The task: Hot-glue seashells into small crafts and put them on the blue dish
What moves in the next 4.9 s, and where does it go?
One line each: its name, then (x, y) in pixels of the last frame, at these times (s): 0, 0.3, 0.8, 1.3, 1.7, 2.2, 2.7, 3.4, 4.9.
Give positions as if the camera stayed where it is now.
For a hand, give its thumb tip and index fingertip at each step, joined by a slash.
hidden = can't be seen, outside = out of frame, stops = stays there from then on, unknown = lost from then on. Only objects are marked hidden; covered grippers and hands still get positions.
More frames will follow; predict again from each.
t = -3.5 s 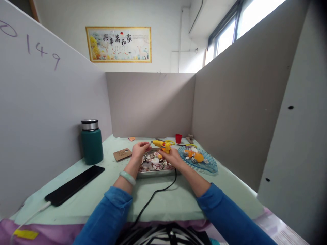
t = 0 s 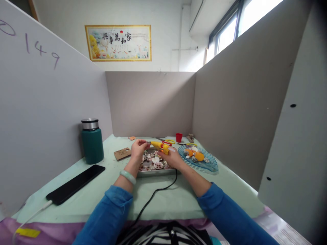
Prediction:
yellow hot glue gun: (162, 146) (162, 146) (162, 146) (162, 146) (162, 146) (162, 146) (162, 146) (162, 147) (160, 159)
right hand: (159, 153)/(160, 151) (159, 152)/(159, 151) (159, 152)/(160, 150) (159, 152)/(160, 150) (159, 152)/(160, 150) (159, 152)/(160, 151) (159, 153)/(159, 151) (159, 153)/(160, 152) (152, 163)/(149, 162)

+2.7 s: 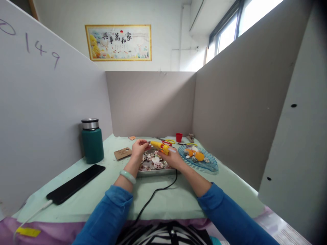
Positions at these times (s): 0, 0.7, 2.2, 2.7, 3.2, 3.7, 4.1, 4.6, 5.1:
yellow hot glue gun: (162, 146) (162, 147) (160, 159) stops
left hand: (151, 142)/(146, 142) (150, 142)/(145, 141) (145, 142)/(142, 141) (150, 141)/(145, 141) (154, 143)/(150, 143) (153, 146)/(152, 144) (153, 146)/(152, 145) (153, 146)/(153, 146) (153, 144)/(149, 143)
right hand: (159, 153)/(159, 151) (159, 153)/(160, 151) (152, 163)/(149, 162) (158, 140)/(155, 139) (158, 142)/(155, 141) (156, 144)/(154, 143) (157, 145)/(155, 144) (157, 145)/(155, 145) (159, 143)/(158, 143)

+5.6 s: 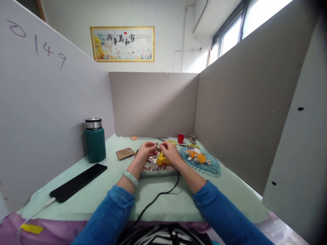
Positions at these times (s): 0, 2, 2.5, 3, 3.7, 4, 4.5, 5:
yellow hot glue gun: (163, 160) (163, 160) (163, 160) (163, 160) (159, 160) (168, 134) (164, 140) (164, 146)
left hand: (158, 147)/(154, 144) (156, 148)/(155, 147) (95, 172)/(94, 166) (91, 177)/(92, 167) (142, 161)/(144, 161) (145, 163)/(145, 162) (150, 160)/(151, 161) (150, 155)/(150, 153)
right hand: (162, 146)/(161, 148) (190, 152)/(191, 151) unknown

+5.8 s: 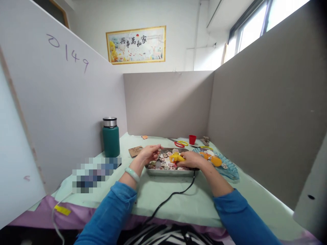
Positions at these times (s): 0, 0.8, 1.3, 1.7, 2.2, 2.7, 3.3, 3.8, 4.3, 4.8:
yellow hot glue gun: (177, 158) (181, 145) (178, 147) (178, 147) (178, 148) (178, 148) (178, 147) (177, 146) (177, 144) (179, 143)
left hand: (161, 145)/(163, 149) (164, 157)/(165, 156) (157, 164)/(159, 163) (157, 160)/(159, 160) (156, 156)/(158, 155) (159, 161)/(162, 162) (160, 162)/(163, 162) (165, 155)/(166, 155) (170, 153)/(169, 154) (168, 150)/(167, 150)
right hand: (178, 165)/(182, 162) (179, 149)/(180, 148) (178, 151)/(178, 148) (177, 151)/(178, 148) (178, 152)/(179, 150) (178, 152)/(179, 148) (176, 151)/(177, 149) (174, 153)/(175, 153) stops

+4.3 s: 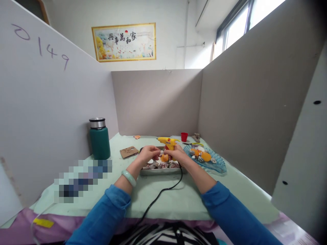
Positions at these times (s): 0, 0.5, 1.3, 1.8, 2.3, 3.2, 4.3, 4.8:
yellow hot glue gun: (168, 142) (170, 142) (171, 141) (170, 141) (165, 145) (162, 148) stops
small pale seashell: (160, 151) (159, 149) (161, 149) (156, 145) (151, 142) stops
left hand: (161, 152)/(160, 153) (159, 150)/(158, 149) (163, 150)/(161, 150) (158, 146)/(156, 146) (152, 141)/(150, 141) stops

